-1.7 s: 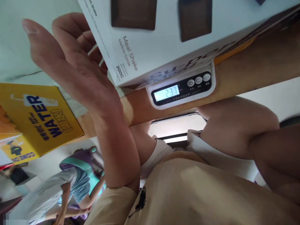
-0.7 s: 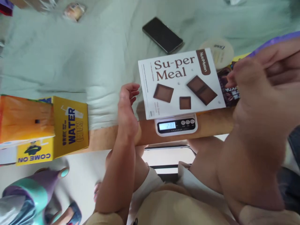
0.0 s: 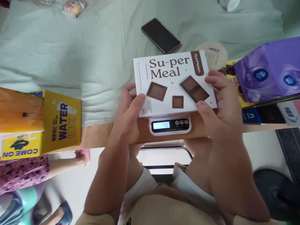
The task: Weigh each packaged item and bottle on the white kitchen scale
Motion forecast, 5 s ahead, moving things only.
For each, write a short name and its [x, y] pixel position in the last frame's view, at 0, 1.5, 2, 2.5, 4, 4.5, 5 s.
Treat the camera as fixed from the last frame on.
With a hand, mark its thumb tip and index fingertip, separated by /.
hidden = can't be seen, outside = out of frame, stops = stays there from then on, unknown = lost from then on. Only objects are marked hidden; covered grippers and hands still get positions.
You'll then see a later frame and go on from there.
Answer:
white Su-per Meal box: [174, 84] hidden [251, 28] stops
orange soap pack: [21, 111] [21, 111] [21, 111] [21, 111] [19, 114] [159, 107] [172, 92]
right hand: [196, 106]/[202, 81] [205, 147]/[192, 141] [288, 98]/[253, 92] [262, 78]/[233, 90] [8, 152]/outside [167, 130]/[169, 92] [178, 114]/[183, 79]

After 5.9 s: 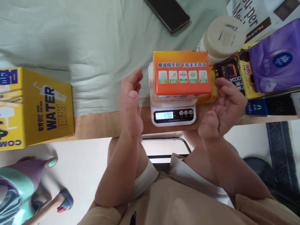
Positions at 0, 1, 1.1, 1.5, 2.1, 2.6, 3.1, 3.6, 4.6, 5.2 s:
orange soap pack: [182, 75] [181, 76] [182, 77] [181, 77] [179, 76] [183, 77] [201, 40] outside [224, 15] [224, 15]
left hand: [137, 92]/[142, 71] [175, 101]/[155, 49] [176, 100]/[156, 48] [176, 102]/[154, 51] [174, 104]/[153, 42] [183, 98]/[184, 73] [200, 66]/[205, 18] outside outside unknown
right hand: [207, 114]/[224, 88] [202, 109]/[222, 84] [204, 106]/[225, 78] [218, 94]/[237, 63] [228, 72]/[232, 47] [246, 69]/[241, 50] [277, 53]/[259, 43] [279, 40]/[264, 35] outside/[280, 30] [90, 116]/[91, 103]

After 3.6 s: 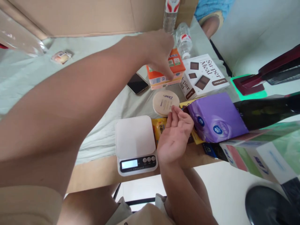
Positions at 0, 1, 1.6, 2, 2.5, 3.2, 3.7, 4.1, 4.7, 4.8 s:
orange soap pack: [165, 69] [172, 83] stops
yellow WATER box: [7, 175] [7, 175] [7, 175] [12, 180] [13, 193] [115, 157] [122, 144] [118, 148] stops
left hand: [175, 77]/[157, 62] [157, 80]/[152, 73] outside outside unknown
right hand: [180, 127]/[179, 117] [181, 131]/[179, 122] [55, 187]/[59, 174] outside/[5, 154] unknown

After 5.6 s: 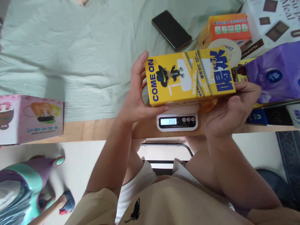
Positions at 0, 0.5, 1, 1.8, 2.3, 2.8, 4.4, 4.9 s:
yellow WATER box: [190, 77] [190, 77] [186, 78] outside outside outside stops
pink cartoon girl box: [30, 119] [30, 119] [30, 119] [30, 119] [30, 119] [30, 119] [12, 90] [194, 84]
left hand: [164, 121]/[145, 56] [166, 120]/[145, 54] [159, 124]/[153, 65] outside [259, 7]/outside [245, 80]/[258, 54] outside [162, 99]/[165, 69]
right hand: [234, 98]/[230, 91] [233, 99]/[231, 91] [229, 98]/[228, 90] [238, 101]/[233, 93] [281, 84]/[251, 84] [286, 74]/[251, 69] unknown

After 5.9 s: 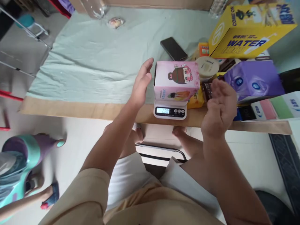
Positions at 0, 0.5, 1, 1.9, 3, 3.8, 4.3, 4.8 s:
pink cartoon girl box: [177, 81] [177, 81] [177, 81] [171, 80] [79, 98] [40, 103] [52, 101] [52, 101]
left hand: [146, 75]/[154, 61] [139, 84]/[146, 60] [160, 98]/[153, 63] [162, 98]/[152, 59] [62, 119]/[52, 85] outside/[27, 96] unknown
right hand: [209, 102]/[218, 81] [211, 79]/[205, 66] [196, 87]/[195, 75] [202, 104]/[202, 90] [106, 125]/[100, 112] [55, 126]/[54, 110] [101, 125]/[97, 109] unknown

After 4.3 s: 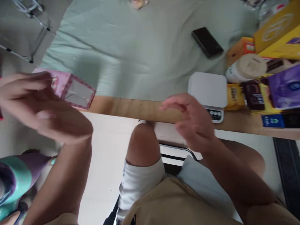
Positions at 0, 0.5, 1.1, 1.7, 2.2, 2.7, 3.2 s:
green and white toothpaste box: hidden outside outside [258, 81] [215, 85] stops

